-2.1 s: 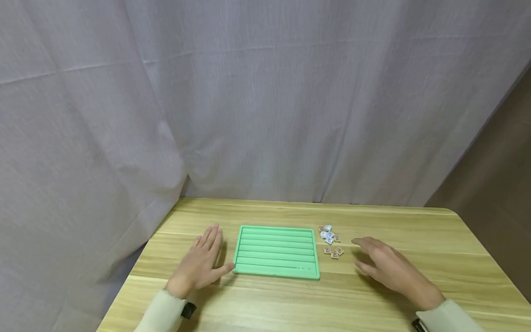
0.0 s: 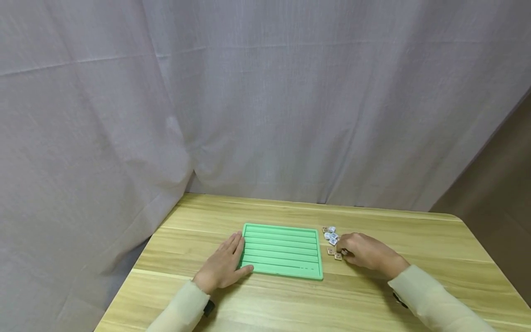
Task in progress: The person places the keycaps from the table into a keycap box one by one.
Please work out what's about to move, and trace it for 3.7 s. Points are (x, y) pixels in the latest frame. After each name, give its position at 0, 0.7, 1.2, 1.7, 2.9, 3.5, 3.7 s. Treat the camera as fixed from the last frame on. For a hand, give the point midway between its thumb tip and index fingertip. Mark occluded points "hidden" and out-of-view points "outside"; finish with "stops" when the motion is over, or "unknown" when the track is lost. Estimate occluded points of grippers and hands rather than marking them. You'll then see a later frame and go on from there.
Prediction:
pink keycap: (344, 252) (344, 249) (340, 246) (329, 239) (287, 235) (269, 231) (263, 228)
right hand: (350, 255) (353, 254) (349, 248) (336, 244) (294, 235) (277, 232) (270, 229)

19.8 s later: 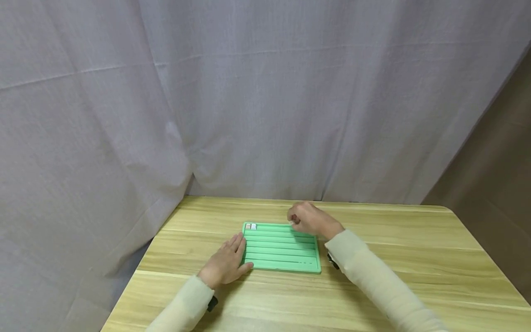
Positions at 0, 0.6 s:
pink keycap: (292, 222) (275, 225)
right hand: (302, 224) (286, 226)

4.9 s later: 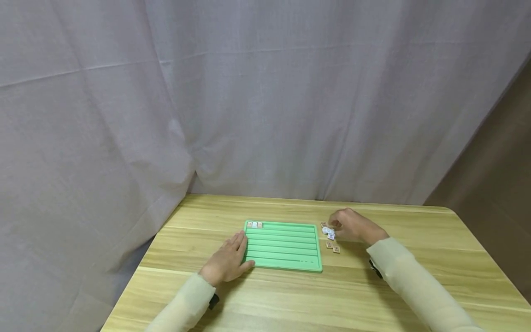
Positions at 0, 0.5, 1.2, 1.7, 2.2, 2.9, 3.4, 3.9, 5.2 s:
white keycap: (332, 231) (332, 231) (331, 230) (330, 227) (324, 223) (317, 223) (311, 224) (301, 223) hidden
right hand: (345, 231) (340, 232) (340, 232) (338, 230) (332, 226) (325, 225) (319, 224) (311, 225) unknown

